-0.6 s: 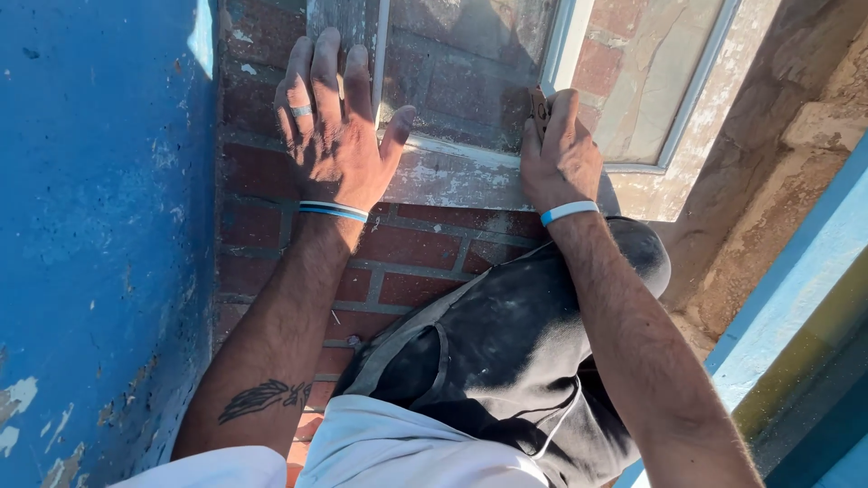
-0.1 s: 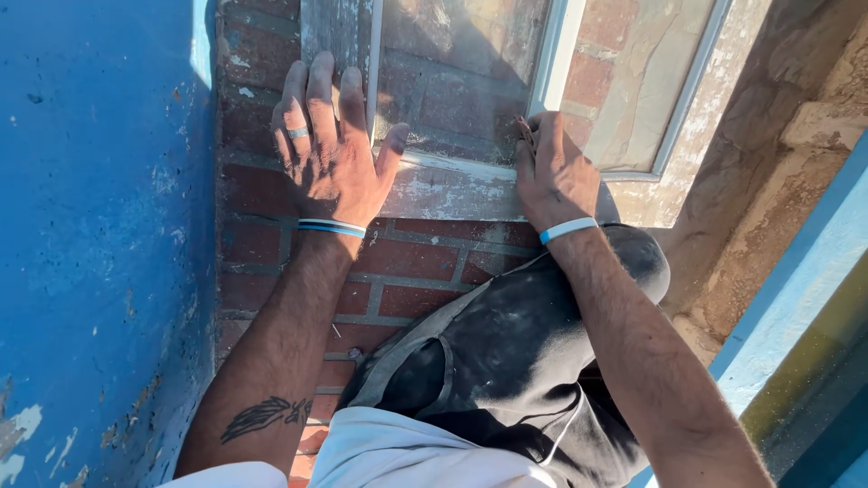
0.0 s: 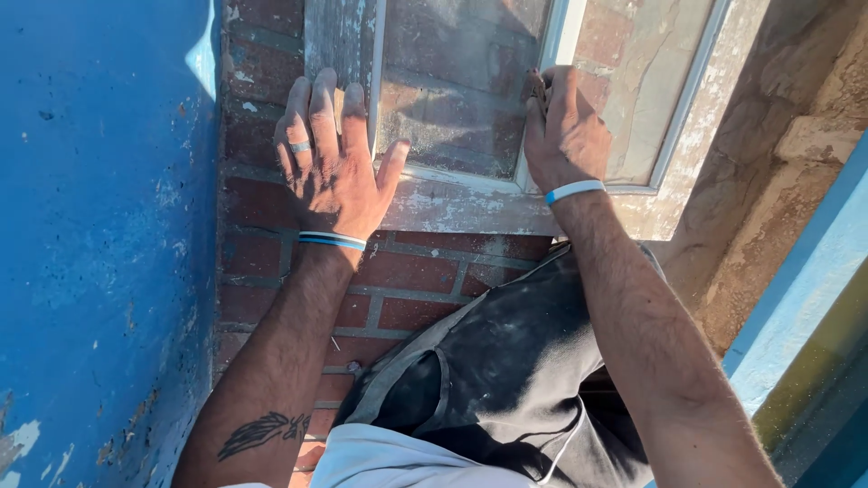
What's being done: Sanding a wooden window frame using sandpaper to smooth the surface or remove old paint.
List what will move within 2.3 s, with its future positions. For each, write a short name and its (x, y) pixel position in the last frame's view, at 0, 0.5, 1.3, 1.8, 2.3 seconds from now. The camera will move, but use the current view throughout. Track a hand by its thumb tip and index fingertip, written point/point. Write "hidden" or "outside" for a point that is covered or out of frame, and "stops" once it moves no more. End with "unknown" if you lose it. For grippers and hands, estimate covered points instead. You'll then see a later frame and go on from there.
folded brown sandpaper: (537, 87) (548, 54) (537, 88) (515, 146) (530, 62)
right hand: (529, 103)/(550, 77) (535, 92)/(552, 63) (527, 117)/(537, 103) (519, 141)/(525, 124) (532, 97)/(534, 73)

